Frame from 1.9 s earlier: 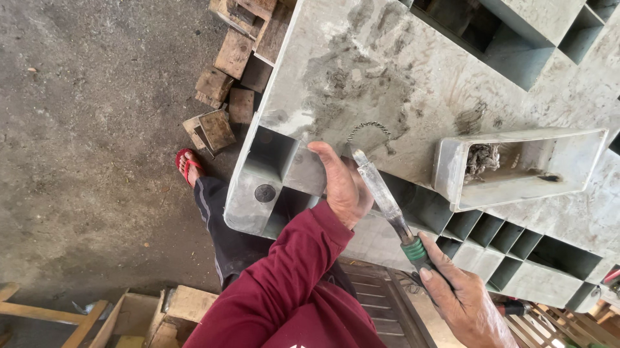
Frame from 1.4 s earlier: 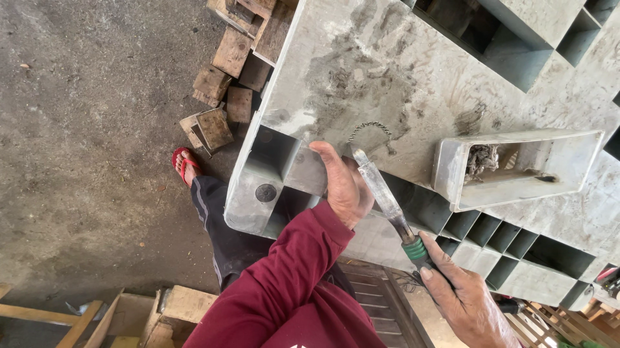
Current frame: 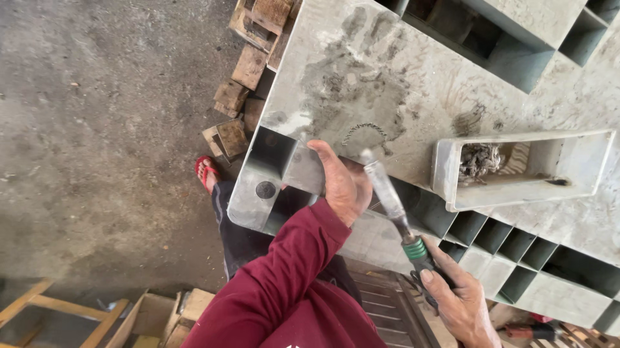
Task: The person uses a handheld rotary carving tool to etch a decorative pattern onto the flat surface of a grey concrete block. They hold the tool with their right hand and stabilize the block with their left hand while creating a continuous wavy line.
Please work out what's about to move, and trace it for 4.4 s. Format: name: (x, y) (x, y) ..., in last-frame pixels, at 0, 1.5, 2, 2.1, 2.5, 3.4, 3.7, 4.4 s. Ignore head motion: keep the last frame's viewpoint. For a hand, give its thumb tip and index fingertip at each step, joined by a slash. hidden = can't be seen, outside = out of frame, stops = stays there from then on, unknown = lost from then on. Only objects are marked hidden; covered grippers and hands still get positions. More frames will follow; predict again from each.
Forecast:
soldering iron with green and black handle: (413, 246) (351, 258) (338, 253) (341, 251) (349, 254) (333, 245) (330, 254) (330, 252)
left hand: (307, 147)/(360, 126) (343, 120)/(348, 96) (350, 117)/(357, 99) (348, 116)/(355, 97) (348, 108)/(351, 100) (360, 128)/(376, 117) (357, 130)/(377, 123) (350, 128)/(376, 125)
right hand: (424, 272)/(428, 240) (348, 284)/(368, 257) (329, 271)/(355, 250) (329, 271)/(356, 250) (338, 277)/(365, 252) (323, 271)/(347, 246) (321, 278)/(343, 256) (319, 277)/(347, 254)

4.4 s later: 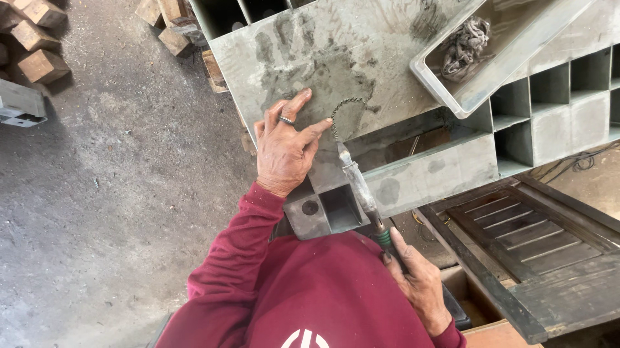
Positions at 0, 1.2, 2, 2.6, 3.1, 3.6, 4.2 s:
left hand: (315, 141)/(329, 125) (340, 104)/(343, 74) (341, 110)/(343, 74) (339, 110)/(342, 75) (338, 108)/(341, 75) (320, 165)/(314, 148) (327, 194)/(311, 146)
right hand: (387, 257)/(395, 227) (382, 254)/(389, 222) (380, 253)/(388, 223) (381, 258)/(389, 231) (384, 255)/(391, 226) (389, 249)/(394, 219) (392, 245)/(395, 213)

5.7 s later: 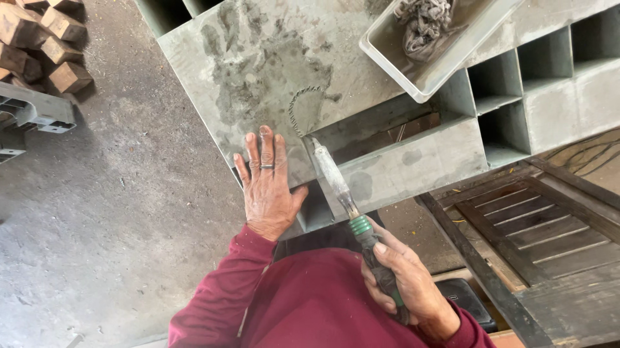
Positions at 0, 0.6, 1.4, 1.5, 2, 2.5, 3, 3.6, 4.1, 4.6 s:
soldering iron with green and black handle: (357, 222) (368, 218) (368, 218) (370, 215) (375, 217) (374, 215) stops
right hand: (380, 244)/(360, 219) (392, 227)/(366, 221) (395, 225)/(390, 250) (398, 223)/(391, 244) (403, 226)/(387, 233) (403, 224)/(367, 217) (399, 221)/(363, 215) (398, 220)/(363, 214) (400, 219)/(364, 212) (400, 216)/(366, 217)

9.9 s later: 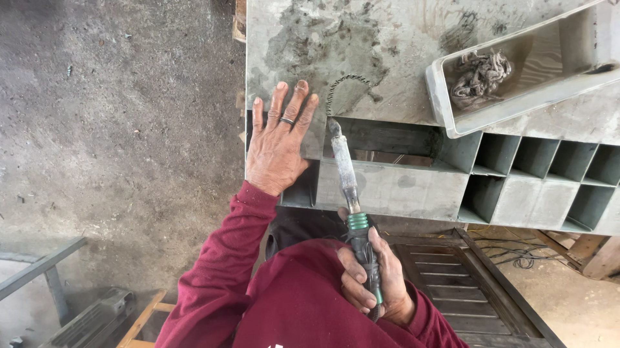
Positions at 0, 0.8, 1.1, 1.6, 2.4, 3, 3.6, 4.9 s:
soldering iron with green and black handle: (357, 218) (365, 231) (347, 230) (328, 230) (321, 227) (326, 228) (340, 222) (360, 219)
left hand: (306, 160)/(315, 95) (303, 160)/(310, 97) (303, 158)/(308, 97) (299, 161)/(308, 96) (297, 164)/(305, 96) (298, 166)/(302, 96) (301, 169)/(308, 103) (302, 168)/(310, 106)
right hand: (376, 230)/(344, 210) (380, 248)/(351, 229) (364, 247)/(335, 221) (341, 249)/(318, 219) (334, 247)/(307, 216) (325, 254)/(329, 217) (332, 258)/(355, 214) (361, 257)/(370, 214)

